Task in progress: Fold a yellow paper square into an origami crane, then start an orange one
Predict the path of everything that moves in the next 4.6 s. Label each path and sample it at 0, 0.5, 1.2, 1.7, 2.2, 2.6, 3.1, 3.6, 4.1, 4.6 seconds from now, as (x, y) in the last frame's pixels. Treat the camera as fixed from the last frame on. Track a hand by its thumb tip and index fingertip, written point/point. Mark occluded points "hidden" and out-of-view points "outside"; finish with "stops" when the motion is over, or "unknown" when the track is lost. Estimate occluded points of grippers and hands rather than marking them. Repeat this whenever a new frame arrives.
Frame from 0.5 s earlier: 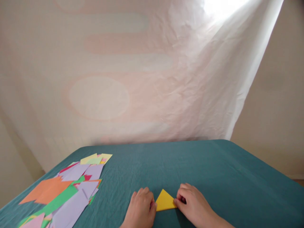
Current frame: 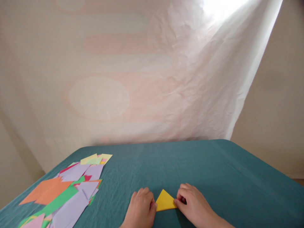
folded yellow origami paper: (165, 201) (165, 201) (165, 201) (166, 204) (160, 173) (160, 172) (162, 173) stops
left hand: (153, 203)/(153, 208) (152, 202)/(154, 207) (155, 204)/(161, 207) (154, 209)/(160, 210) (162, 170)/(162, 174) (160, 169)/(161, 171) (163, 172)/(163, 175) stops
right hand: (178, 200)/(181, 205) (179, 200)/(181, 205) (176, 195)/(175, 199) (168, 200)/(171, 204) (163, 170)/(164, 173) (168, 170)/(168, 171) (166, 171)/(168, 174) stops

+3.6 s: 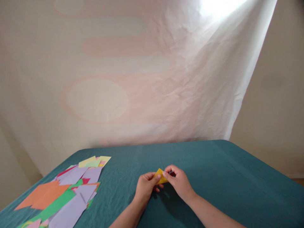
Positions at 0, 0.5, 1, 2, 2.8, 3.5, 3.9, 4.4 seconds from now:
folded yellow origami paper: (161, 177) (161, 177) (161, 177) (162, 177) (161, 177) (159, 188) (159, 188) (163, 177)
left hand: (162, 175)/(163, 177) (161, 174)/(163, 176) (162, 174)/(163, 176) (161, 174)/(164, 176) (161, 175)/(163, 177) (155, 187)/(155, 190) (154, 186)/(153, 192) (156, 183)/(159, 183)
right hand: (165, 173)/(166, 176) (165, 173)/(166, 176) (165, 172)/(166, 176) (165, 172)/(166, 176) (165, 172)/(166, 176) (163, 180)/(163, 184) (163, 180)/(163, 184) (167, 171)/(167, 175)

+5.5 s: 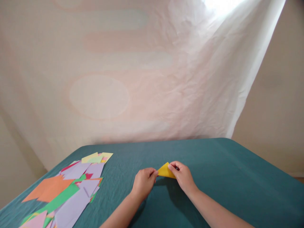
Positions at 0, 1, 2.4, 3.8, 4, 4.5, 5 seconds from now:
folded yellow origami paper: (166, 171) (165, 184) (168, 183) (165, 184) stops
left hand: (156, 172)/(158, 179) (160, 184)/(163, 186) (157, 192)/(170, 193) (157, 211)/(164, 198) (157, 210)/(161, 197) (155, 211)/(159, 197) (157, 211)/(158, 197)
right hand: (170, 165)/(169, 169) (167, 177)/(167, 180) (185, 192)/(177, 192) (180, 212)/(169, 195) (181, 206)/(171, 196) (184, 196)/(178, 196) (184, 194)/(185, 200)

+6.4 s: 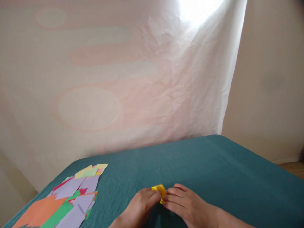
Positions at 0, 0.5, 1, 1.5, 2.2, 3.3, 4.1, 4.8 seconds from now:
folded yellow origami paper: (161, 191) (163, 193) (169, 197) (165, 194) (160, 182) (161, 183) (163, 182) (164, 182)
left hand: (159, 201)/(163, 206) (156, 199)/(164, 196) (158, 201)/(169, 199) (158, 206)/(161, 207) (152, 172)/(156, 177) (162, 183)/(166, 182) (163, 180)/(167, 182) (165, 182)/(167, 184)
right hand: (176, 209)/(164, 205) (176, 195)/(169, 197) (176, 193)/(172, 196) (175, 194)/(173, 199) (163, 181)/(163, 185) (165, 179)/(168, 183) (166, 179)/(170, 183) (166, 179)/(167, 181)

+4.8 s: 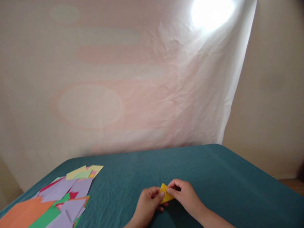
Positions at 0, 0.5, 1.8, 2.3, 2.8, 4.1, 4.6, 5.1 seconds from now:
folded yellow origami paper: (165, 193) (164, 201) (162, 209) (162, 210) (162, 210) (162, 207) (164, 210) (165, 210)
left hand: (166, 193)/(168, 195) (161, 198)/(161, 205) (159, 198)/(160, 201) (159, 198)/(160, 202) (156, 206)/(163, 203) (160, 214)/(164, 203) (156, 218)/(163, 203) (150, 219)/(161, 203)
right hand: (167, 190)/(168, 192) (168, 193)/(169, 197) (167, 202)/(168, 204) (166, 201)/(167, 203) (167, 201)/(169, 204) (173, 218)/(168, 226) (178, 217)/(174, 227) (185, 213)/(178, 225)

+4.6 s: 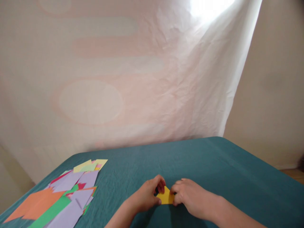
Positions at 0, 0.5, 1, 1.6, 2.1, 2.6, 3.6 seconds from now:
folded yellow origami paper: (166, 196) (167, 196) (166, 197) (166, 196) (165, 191) (169, 190) (165, 184)
left hand: (159, 203)/(165, 190) (153, 204)/(163, 190) (150, 205)/(160, 188) (148, 200)/(157, 187) (158, 191)/(160, 187) (158, 188)/(163, 193) (162, 193)/(162, 193)
right hand: (179, 202)/(175, 210) (186, 199)/(179, 209) (185, 200)/(181, 207) (186, 191)/(178, 201) (172, 190)/(173, 191) (170, 181)/(168, 188) (173, 185)/(173, 186)

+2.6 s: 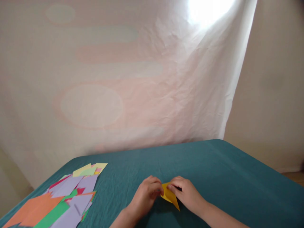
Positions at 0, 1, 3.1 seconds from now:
folded yellow origami paper: (170, 194) (165, 188) (166, 187)
left hand: (158, 193)/(163, 198) (162, 198)/(162, 198) (160, 194)/(164, 197)
right hand: (170, 185)/(168, 193) (173, 189)/(173, 191) (174, 190)/(173, 194)

